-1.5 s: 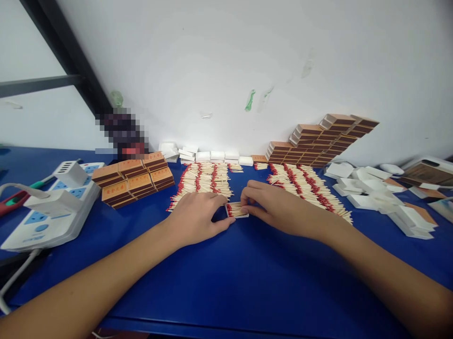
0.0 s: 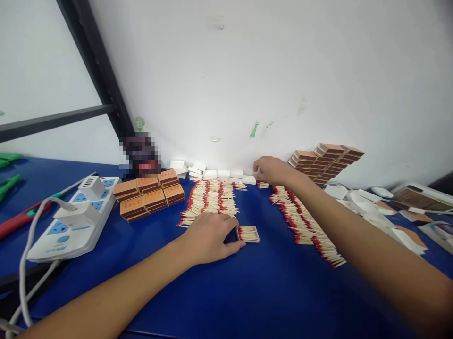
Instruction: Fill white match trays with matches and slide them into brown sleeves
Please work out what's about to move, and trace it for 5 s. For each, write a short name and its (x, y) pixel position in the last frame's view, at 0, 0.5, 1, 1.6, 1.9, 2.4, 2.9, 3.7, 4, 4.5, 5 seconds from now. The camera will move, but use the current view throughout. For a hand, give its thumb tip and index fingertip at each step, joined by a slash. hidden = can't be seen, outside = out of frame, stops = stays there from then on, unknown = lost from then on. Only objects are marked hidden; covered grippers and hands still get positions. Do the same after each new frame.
white tray full of matches: (248, 234) (248, 233) (248, 232) (247, 232) (248, 232) (248, 232) (248, 230) (251, 229) (253, 226) (254, 225) hidden
brown matchbox sleeve: hidden hidden hidden hidden hidden (283, 237) (284, 239) (275, 231) (276, 229) (281, 230) (272, 234)
left hand: (243, 243)/(234, 231) (242, 242)/(234, 232) (243, 242)/(234, 231) (242, 240)/(235, 227) (243, 239)/(236, 227) (242, 240)/(237, 227) (242, 238)/(237, 225) (245, 236)/(241, 223) (248, 234)/(242, 222) (250, 236)/(246, 220) (268, 256)/(257, 228)
right hand: (256, 176)/(255, 173) (261, 179)/(255, 180) (258, 179)/(252, 180) (264, 170)/(263, 172) (278, 214)/(271, 216) (276, 217)/(280, 220) (281, 248)/(272, 227) (275, 240)/(266, 227) (275, 237)/(266, 223) (271, 239)/(257, 218) (279, 235)/(258, 204)

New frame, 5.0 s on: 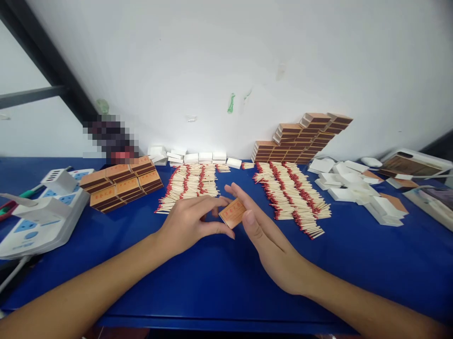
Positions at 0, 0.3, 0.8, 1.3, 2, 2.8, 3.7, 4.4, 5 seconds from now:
brown matchbox sleeve: (233, 213) (231, 214) (93, 198) (67, 204) (79, 200) (93, 194) stops
left hand: (237, 235)/(228, 208) (235, 234)/(224, 211) (119, 187)/(117, 172) (81, 205)/(71, 192) (145, 177)/(146, 167) (222, 158)/(221, 149) (221, 162)/(218, 163) (202, 245)/(200, 223) (199, 237)/(194, 225)
right hand: (241, 214)/(229, 184) (238, 211)/(224, 187) (249, 200)/(238, 180) (249, 198)/(237, 190) (244, 199)/(238, 200) (248, 198)/(245, 204) (256, 189)/(252, 195) (206, 204)/(206, 207) (213, 207)/(213, 208)

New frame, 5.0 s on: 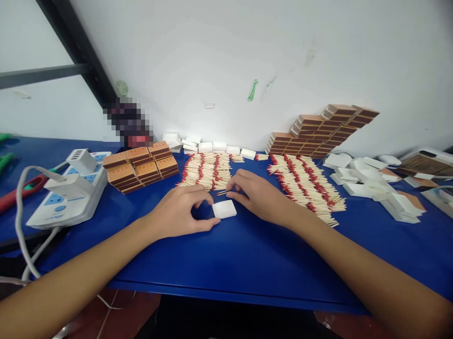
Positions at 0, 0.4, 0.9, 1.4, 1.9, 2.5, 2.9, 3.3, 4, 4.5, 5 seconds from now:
white match tray: (224, 209) (222, 206) (222, 208) (222, 207) (219, 206) stops
red-tipped match: hidden hidden (225, 193) (226, 194) (219, 208) (219, 208) hidden hidden hidden hidden hidden
red-tipped match: hidden hidden hidden hidden hidden (224, 193) (218, 202) (219, 203) hidden hidden hidden
left hand: (217, 219)/(211, 208) (215, 216)/(209, 206) (214, 219)/(209, 207) (214, 219)/(209, 207) (213, 215)/(208, 205) stops
right hand: (229, 193)/(229, 194) (229, 191)/(228, 195) (231, 192)/(232, 196) (232, 191)/(231, 194) (226, 201)/(226, 204) (228, 190)/(228, 192) (226, 199)/(226, 203) (227, 189)/(222, 191) (226, 189)/(225, 191) (227, 190)/(224, 189) (227, 189)/(228, 192)

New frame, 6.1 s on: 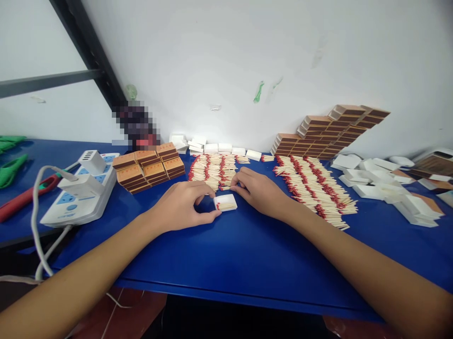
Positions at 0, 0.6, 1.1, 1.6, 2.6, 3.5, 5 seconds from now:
right hand: (234, 186)/(234, 189) (241, 188)/(242, 190) (244, 187)/(244, 189) (241, 193)/(243, 195) (239, 189)/(239, 191) (234, 187)/(228, 189) (236, 187)/(236, 190)

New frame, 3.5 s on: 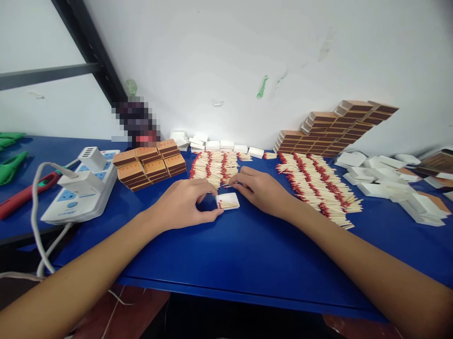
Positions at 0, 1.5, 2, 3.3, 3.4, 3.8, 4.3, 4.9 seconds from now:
red-tipped match: hidden hidden hidden (232, 187) (232, 187) (226, 198) hidden hidden
right hand: (236, 184)/(230, 187) (238, 185)/(238, 187) (238, 184)/(232, 187) (236, 185)/(237, 188) (237, 185)/(238, 187) (232, 194)/(232, 196) (236, 185)/(234, 185) (240, 184)/(243, 187)

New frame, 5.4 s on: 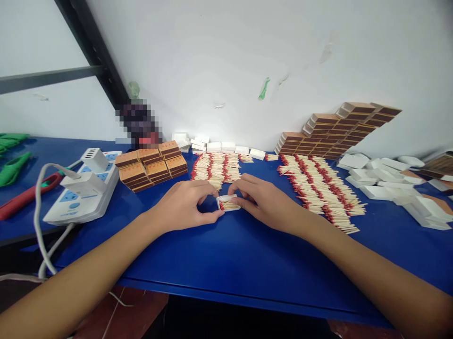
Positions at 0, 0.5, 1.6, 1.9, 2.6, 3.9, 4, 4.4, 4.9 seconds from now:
red-tipped match: hidden hidden (233, 183) (231, 182) (227, 198) hidden hidden hidden hidden
right hand: (233, 197)/(230, 197) (233, 198)/(234, 205) (240, 184)/(239, 185) (240, 184)/(236, 183) (233, 195)/(234, 198) (244, 184)/(244, 187) (239, 189)/(240, 194) (240, 183)/(238, 183) (244, 180)/(244, 182)

